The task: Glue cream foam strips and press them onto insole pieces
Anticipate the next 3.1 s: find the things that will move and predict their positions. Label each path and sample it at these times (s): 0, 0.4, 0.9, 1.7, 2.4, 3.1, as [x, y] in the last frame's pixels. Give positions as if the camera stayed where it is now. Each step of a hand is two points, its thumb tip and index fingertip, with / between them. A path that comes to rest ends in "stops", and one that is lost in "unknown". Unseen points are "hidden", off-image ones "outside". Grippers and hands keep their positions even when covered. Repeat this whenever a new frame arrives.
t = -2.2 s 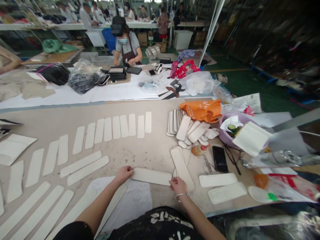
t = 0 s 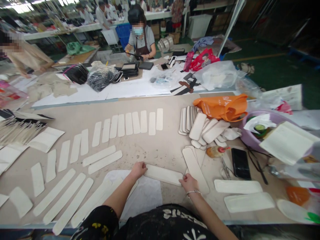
right hand: [181, 180]/[183, 180] [181, 180]/[183, 180] [181, 180]/[183, 180] [181, 180]/[183, 180] [178, 181]/[179, 179] [172, 193]/[174, 177]

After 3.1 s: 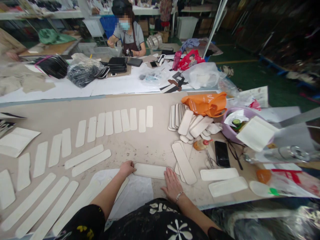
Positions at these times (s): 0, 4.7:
cream foam strip: [151, 171] [201, 127]
cream foam strip: [142, 121] [143, 129]
beige rounded insole piece: [184, 163] [152, 168]
left hand: [134, 170]/[133, 168] [140, 136]/[142, 138]
right hand: [163, 187]/[164, 171] [165, 166]/[165, 161]

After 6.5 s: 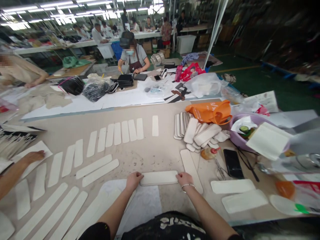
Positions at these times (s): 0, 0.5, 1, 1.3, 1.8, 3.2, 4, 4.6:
left hand: [141, 176]/[140, 178] [141, 176]/[140, 178] [141, 176]/[137, 175] [140, 179]/[137, 178] [140, 179]/[138, 178] [144, 193]/[150, 185] [144, 192]/[152, 182] [145, 189]/[152, 183]

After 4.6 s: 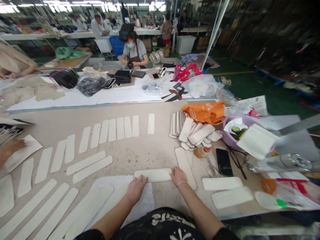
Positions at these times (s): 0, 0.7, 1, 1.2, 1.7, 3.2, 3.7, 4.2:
cream foam strip: [153, 175] [153, 175] [153, 175] [153, 174] [152, 176] [154, 173] [194, 133] [194, 133]
beige rounded insole piece: [186, 168] [186, 168] [186, 168] [186, 168] [186, 168] [186, 168] [185, 166] [165, 177]
left hand: [139, 185]/[146, 179] [140, 185]/[147, 179] [139, 185]/[147, 179] [139, 185]/[147, 178] [137, 183]/[139, 177] unknown
right hand: [172, 173]/[173, 171] [162, 181]/[161, 183] [161, 181]/[159, 182] [153, 188]/[153, 175] [163, 188]/[163, 172] [168, 175]/[170, 176] [188, 178]/[192, 166] [172, 177]/[169, 179]

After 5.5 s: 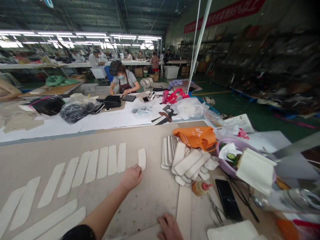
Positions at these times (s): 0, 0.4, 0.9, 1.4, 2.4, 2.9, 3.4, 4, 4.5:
cream foam strip: [142, 159] outside outside outside outside outside outside outside outside
beige rounded insole piece: [147, 235] outside outside outside outside outside outside stops
left hand: [139, 173]/[140, 174] outside outside outside outside outside outside outside outside
right hand: [162, 235]/[157, 220] [160, 221]/[159, 209] outside [167, 233]/outside [169, 235]/[170, 239] [169, 235]/[170, 239] [171, 235]/[170, 237] [168, 235]/[171, 238] outside/[155, 239]

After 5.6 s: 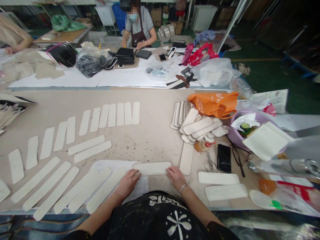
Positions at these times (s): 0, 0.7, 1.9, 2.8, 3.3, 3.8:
left hand: [138, 178]/[141, 175] [140, 176]/[144, 175] [140, 177]/[147, 174] [141, 179]/[147, 176] [138, 171]/[139, 167] [133, 182]/[137, 183]
right hand: [168, 174]/[165, 170] [168, 173]/[165, 172] [158, 175]/[155, 176] [161, 182]/[161, 167] unknown

